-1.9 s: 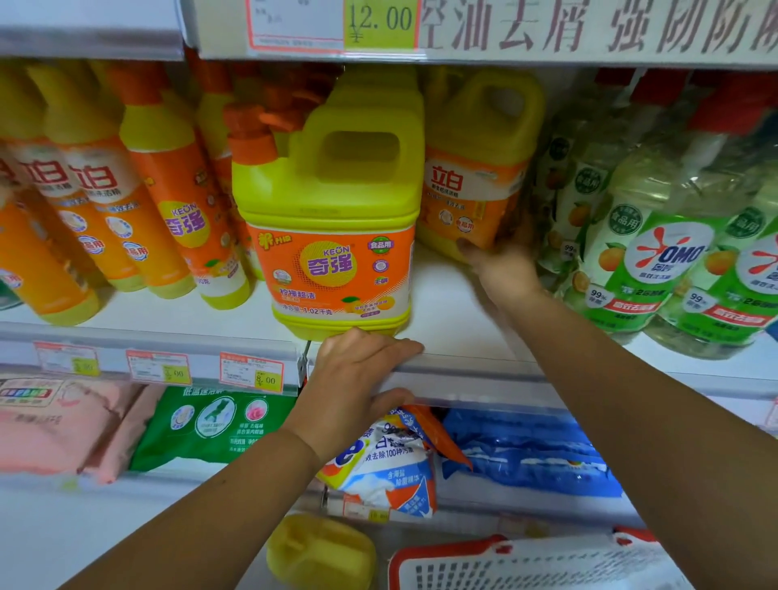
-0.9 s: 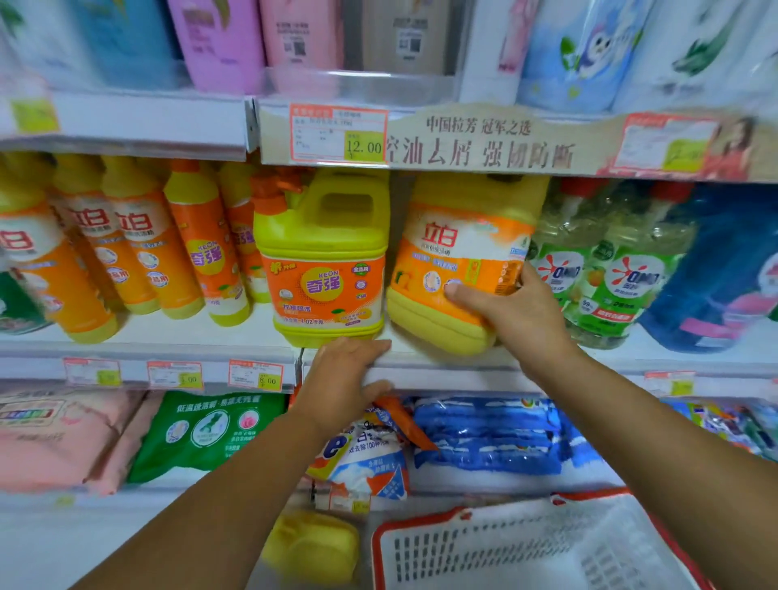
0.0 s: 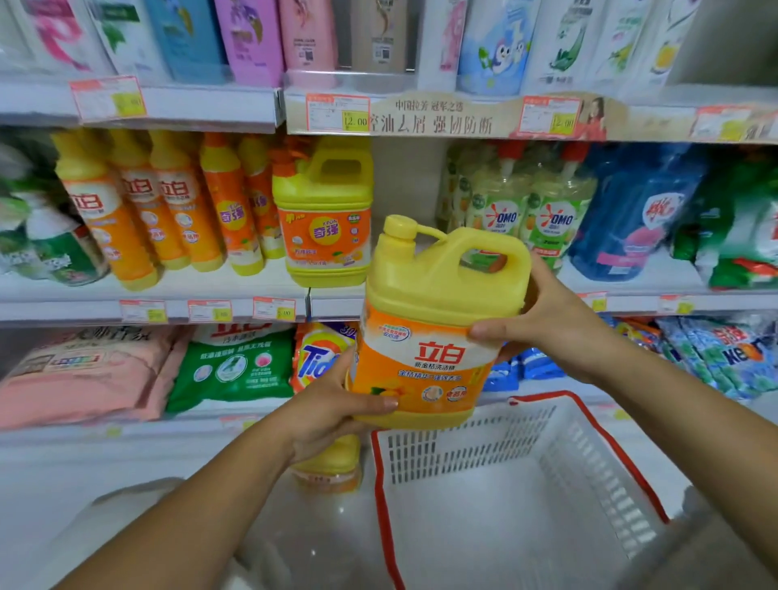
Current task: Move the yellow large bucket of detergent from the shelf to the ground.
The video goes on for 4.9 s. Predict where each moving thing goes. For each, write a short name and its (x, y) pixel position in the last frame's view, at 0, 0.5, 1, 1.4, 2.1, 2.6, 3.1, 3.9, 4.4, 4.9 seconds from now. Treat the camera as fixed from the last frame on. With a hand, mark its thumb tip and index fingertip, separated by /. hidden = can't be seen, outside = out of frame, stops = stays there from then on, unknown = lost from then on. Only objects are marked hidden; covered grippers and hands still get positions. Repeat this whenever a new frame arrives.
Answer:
yellow detergent jug with yellow cap: (435, 331) (410, 336) (426, 354) (423, 349) (431, 358) (421, 351) (415, 340) (365, 349) (301, 478) (320, 503)
left hand: (398, 414)/(391, 354) (398, 404)/(368, 344) (383, 389)/(373, 364) (383, 396)/(372, 363) (375, 396)/(373, 366) (355, 364)/(328, 331) (371, 398)/(352, 338) (321, 416)/(302, 360) (273, 509)/(254, 466) (300, 513)/(283, 487)
right hand: (473, 331)/(483, 255) (467, 290)/(466, 252) (473, 313)/(465, 243) (475, 313)/(459, 249) (483, 301)/(461, 260) (493, 335)/(459, 267) (484, 283)/(468, 274) (403, 306)/(402, 293) (294, 467)/(309, 443) (321, 491)/(333, 476)

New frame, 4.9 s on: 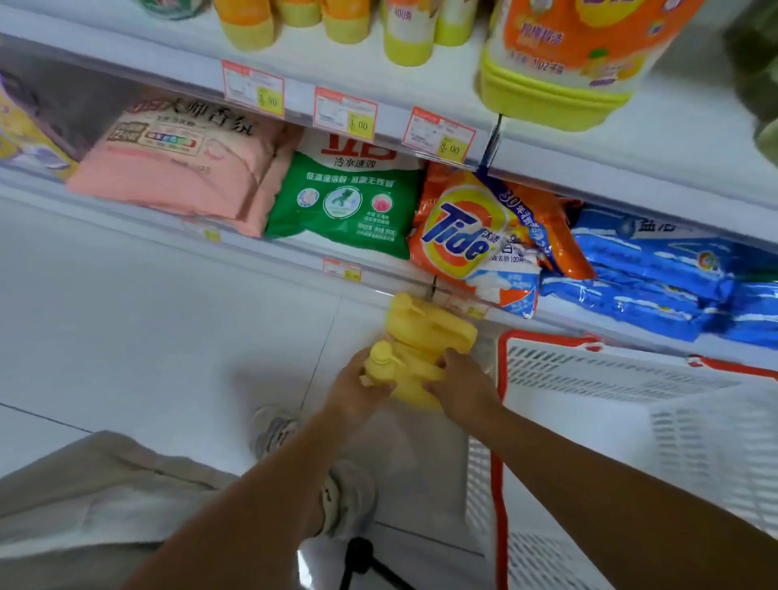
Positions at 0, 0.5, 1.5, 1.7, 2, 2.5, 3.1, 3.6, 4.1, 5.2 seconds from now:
yellow detergent jug with orange pump: (577, 49) (577, 49) outside (709, 135) (719, 282) (679, 344) (658, 343) (646, 346) (648, 337) (670, 348)
left hand: (398, 392)/(382, 358) (432, 266)/(423, 207) (547, 151)/(477, 21) (633, 289)/(591, 154) (672, 423)/(620, 305) (638, 413)/(610, 338) (627, 434)/(584, 301) (623, 434)/(548, 305) (587, 412)/(543, 297) (574, 437)/(572, 329)
right hand: (425, 379)/(438, 366) (611, 196)/(617, 176) outside outside outside outside outside outside outside outside

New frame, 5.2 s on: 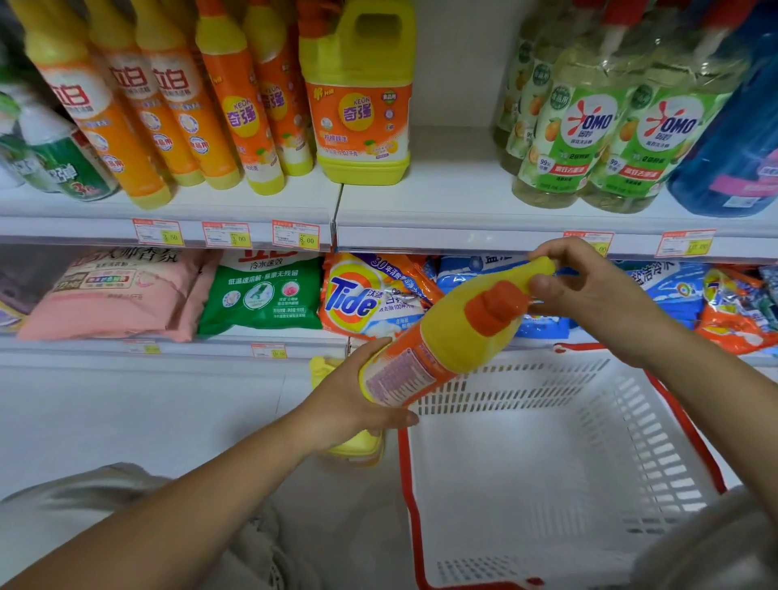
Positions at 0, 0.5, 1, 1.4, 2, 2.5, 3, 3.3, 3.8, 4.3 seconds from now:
yellow detergent jug with orange pump: (447, 337) (415, 323) (216, 359) (247, 379) (262, 383) stops
yellow detergent jug with orange pump: (359, 95) (359, 95) (359, 95) (359, 95) (359, 95) (359, 95) (362, 103) (375, 106) (426, 219) (474, 309)
left hand: (416, 423)/(404, 344) (360, 344)/(351, 336) (230, 375)/(208, 359) (256, 390)/(232, 374) (231, 365)/(205, 344) (322, 227)/(297, 186) (320, 232)/(302, 201) (319, 220)/(301, 186) (387, 321)/(382, 281) (437, 390)/(418, 337)
right hand: (534, 282)/(524, 259) (491, 296)/(478, 281) (235, 338)/(243, 323) (261, 373)/(266, 357) (290, 321)/(283, 305) (385, 141)/(422, 100) (350, 128)/(391, 98) (371, 129)/(400, 108) (451, 240)/(453, 199) (526, 280)/(546, 220)

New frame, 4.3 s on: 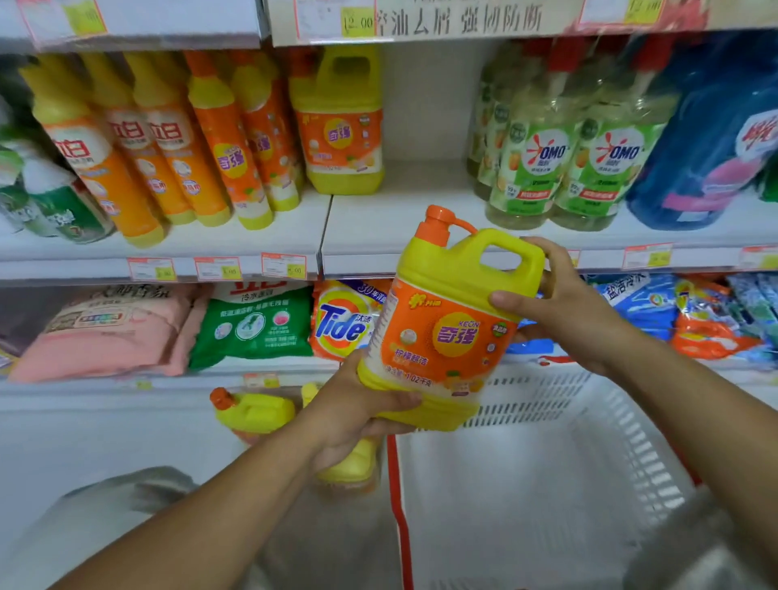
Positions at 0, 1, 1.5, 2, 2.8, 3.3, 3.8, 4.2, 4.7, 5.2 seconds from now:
yellow detergent jug with orange pump: (450, 326) (445, 350) (439, 354) (443, 345) (430, 336) (361, 354) (183, 432) (220, 447) (224, 435) (224, 435)
left hand: (420, 405)/(401, 355) (416, 401)/(380, 336) (425, 423)/(363, 345) (416, 403)/(367, 331) (399, 402)/(380, 369) (313, 385)/(315, 380) (162, 443)/(215, 436) (217, 452)/(229, 446) (225, 429)/(199, 437) (326, 252)/(293, 209)
right hand: (494, 296)/(510, 241) (508, 304)/(504, 274) (505, 323)/(482, 284) (526, 328)/(490, 258) (510, 285)/(496, 284) (431, 341)/(421, 332) (209, 423)/(219, 413) (250, 450)/(260, 433) (262, 411)/(255, 394) (361, 188)/(372, 164)

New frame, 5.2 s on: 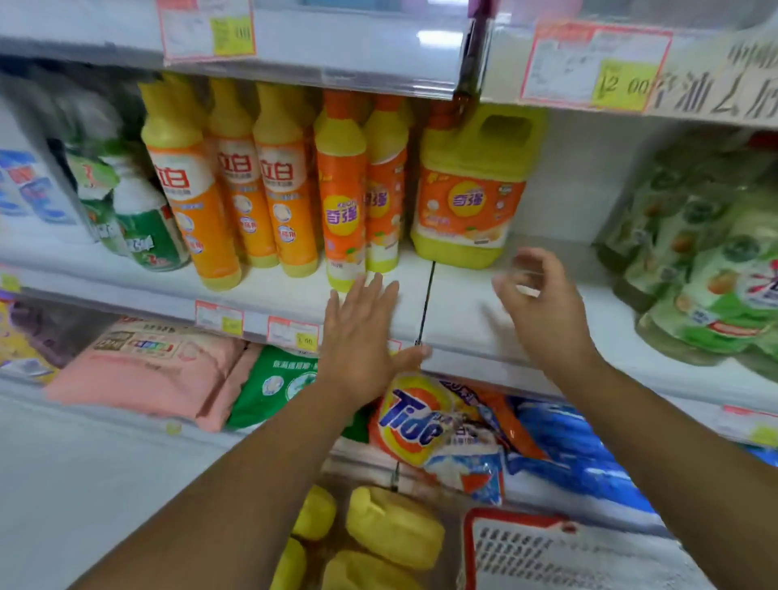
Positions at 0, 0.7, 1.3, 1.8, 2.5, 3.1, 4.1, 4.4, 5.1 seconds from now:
yellow detergent jug with orange pump: (472, 185) (476, 197) (676, 487) (705, 588) (656, 587) (641, 581) (590, 539) (546, 408) (483, 241)
left hand: (429, 344)/(396, 280) (428, 349)/(404, 289) outside/(570, 531) outside/(581, 570) outside/(519, 489) outside/(502, 489) (488, 524)/(467, 479) (454, 434)/(433, 386) (426, 283)/(408, 236)
right hand: (496, 277)/(513, 248) (461, 228)/(495, 212) outside/(725, 448) outside outside outside (749, 556)/(698, 518) (697, 423)/(657, 399) (555, 187)/(552, 182)

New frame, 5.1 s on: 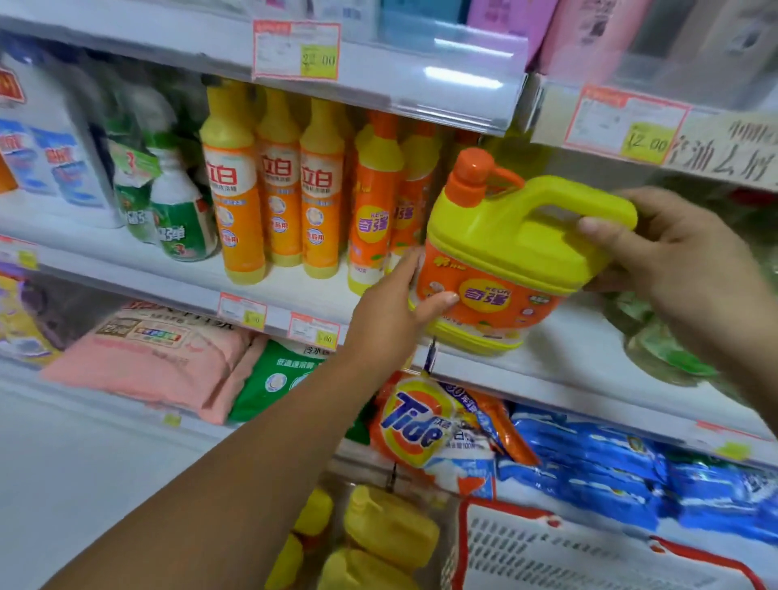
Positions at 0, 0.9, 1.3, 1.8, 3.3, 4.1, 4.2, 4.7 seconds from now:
yellow detergent jug with orange pump: (511, 258) (579, 249) (593, 240) (603, 239) stops
yellow detergent jug with orange pump: (486, 197) (486, 197) (486, 197) (486, 193) (743, 481) (687, 534) (677, 544) (684, 579)
left hand: (453, 292)/(438, 248) (459, 344)/(427, 300) (459, 341)/(431, 302) (452, 345)/(435, 295) (621, 582)/(556, 457) (521, 525)/(524, 436) (518, 527)/(519, 434) (500, 536)/(519, 447)
right hand: (581, 218)/(579, 213) (553, 288)/(596, 268) (564, 284)/(613, 279) (472, 244)/(514, 224) outside outside outside outside

